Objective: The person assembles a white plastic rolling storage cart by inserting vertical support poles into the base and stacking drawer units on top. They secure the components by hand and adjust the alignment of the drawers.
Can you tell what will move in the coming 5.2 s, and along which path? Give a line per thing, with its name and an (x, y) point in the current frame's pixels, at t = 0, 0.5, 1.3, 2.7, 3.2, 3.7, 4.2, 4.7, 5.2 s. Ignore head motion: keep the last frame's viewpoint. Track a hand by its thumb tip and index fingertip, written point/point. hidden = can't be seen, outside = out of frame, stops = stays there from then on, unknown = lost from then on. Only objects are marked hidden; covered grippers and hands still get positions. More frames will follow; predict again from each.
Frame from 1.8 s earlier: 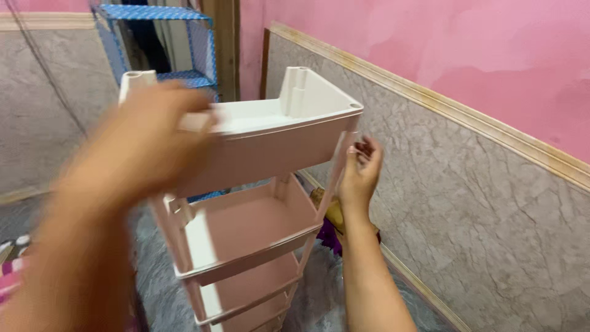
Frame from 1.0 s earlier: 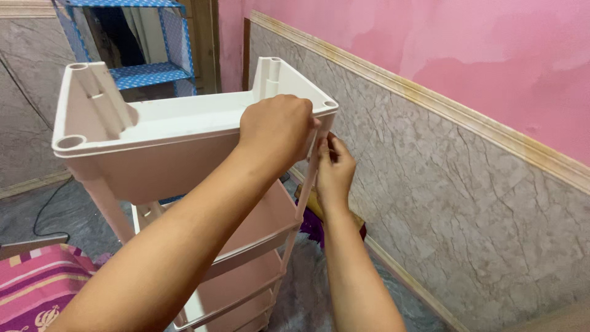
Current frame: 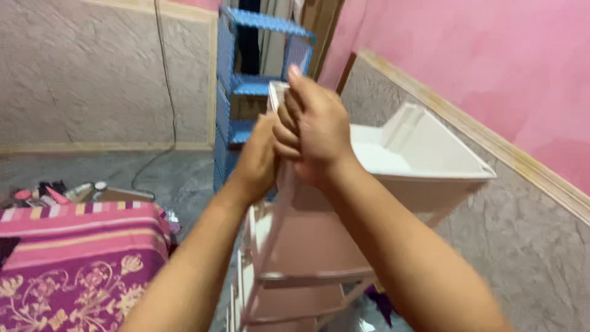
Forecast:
white plastic rolling storage cart: (313, 240) (314, 234) (345, 257) (366, 257) (348, 246) (339, 237) (337, 234) stops
left hand: (281, 129)/(299, 129) (287, 134)/(304, 134) (303, 187)/(297, 161) (400, 178)/(387, 184) (356, 149)/(353, 161) (346, 149)/(340, 161) (339, 152)/(334, 164) (333, 152)/(333, 165) (330, 154)/(327, 163)
right hand: (298, 68)/(310, 115) (308, 64)/(325, 111) (472, 122)/(474, 130) (427, 185)/(420, 193) (394, 173)/(393, 180) (562, 36)/(508, 109) (404, 71)/(409, 121) (372, 83)/(391, 135) (435, 114)/(420, 150)

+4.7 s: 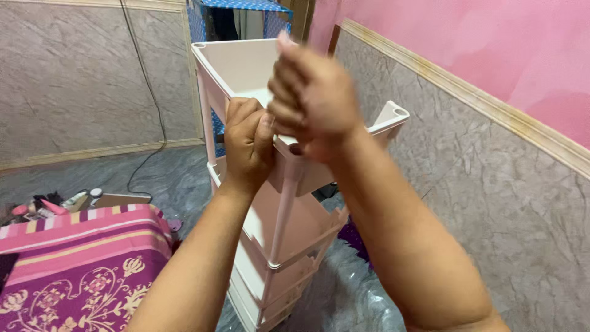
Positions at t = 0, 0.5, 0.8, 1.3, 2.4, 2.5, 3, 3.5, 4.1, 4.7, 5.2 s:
white plastic rolling storage cart: (281, 203) (284, 200) (283, 202) (296, 198) (291, 206) (286, 205) (282, 194) (285, 199) (286, 202) (287, 200) (305, 198)
left hand: (270, 117)/(277, 133) (271, 121)/(271, 131) (261, 124)/(264, 125) (237, 97)/(245, 109) (276, 102)/(266, 114) (274, 97)/(269, 110) (277, 103)/(277, 111) (274, 108)/(274, 112) (273, 111)/(271, 119) (268, 109)/(262, 117) (239, 92)/(249, 101)
right hand: (286, 32)/(311, 88) (360, 61)/(350, 103) (400, 117)/(388, 116) (390, 132)/(383, 123) (298, 147)/(314, 132) (296, 139)/(314, 127) (360, 2)/(359, 21) (319, 36)/(327, 89) (301, 33)/(312, 86) (326, 41)/(325, 91) (370, 169)/(360, 156)

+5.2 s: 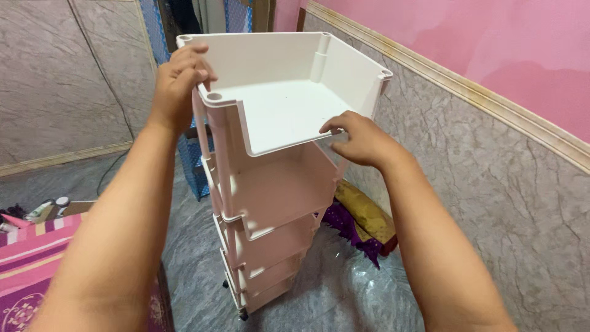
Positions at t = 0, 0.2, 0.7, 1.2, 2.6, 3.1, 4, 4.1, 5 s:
white plastic rolling storage cart: (275, 175) (280, 176) (282, 189) (289, 190) (284, 182) (283, 178) (281, 178) (284, 172) (281, 190)
left hand: (198, 76)/(210, 84) (212, 62)/(226, 67) (289, 137)/(305, 119) (312, 149)/(310, 149) (287, 97)/(280, 95) (227, 47)/(223, 39) (241, 61)/(227, 59) (235, 47)/(220, 51) (248, 179)/(241, 183)
right hand: (333, 143)/(324, 131) (323, 135)/(327, 132) (299, 141)/(302, 145) (391, 46)/(384, 79) (420, 35)/(417, 61) (364, 81)/(393, 83) (374, 58)/(389, 66) (370, 74)/(384, 78) (315, 199)/(309, 209)

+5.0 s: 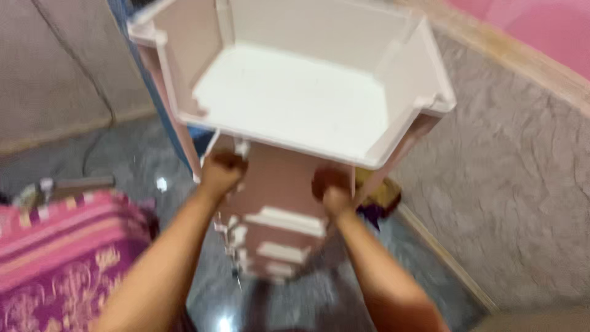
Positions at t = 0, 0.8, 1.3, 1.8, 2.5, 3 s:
white plastic rolling storage cart: (281, 166) (264, 180) (258, 186) (268, 182) (266, 185) (256, 198)
left hand: (243, 155)/(236, 160) (229, 211)/(217, 227) (226, 221)/(222, 246) (240, 222)/(252, 261) (246, 222)/(250, 261) (258, 250)/(257, 255)
right hand: (319, 172)/(314, 184) (293, 214)/(295, 233) (299, 221)/(302, 249) (306, 215)/(300, 254) (302, 215)/(300, 254) (298, 216)/(287, 244)

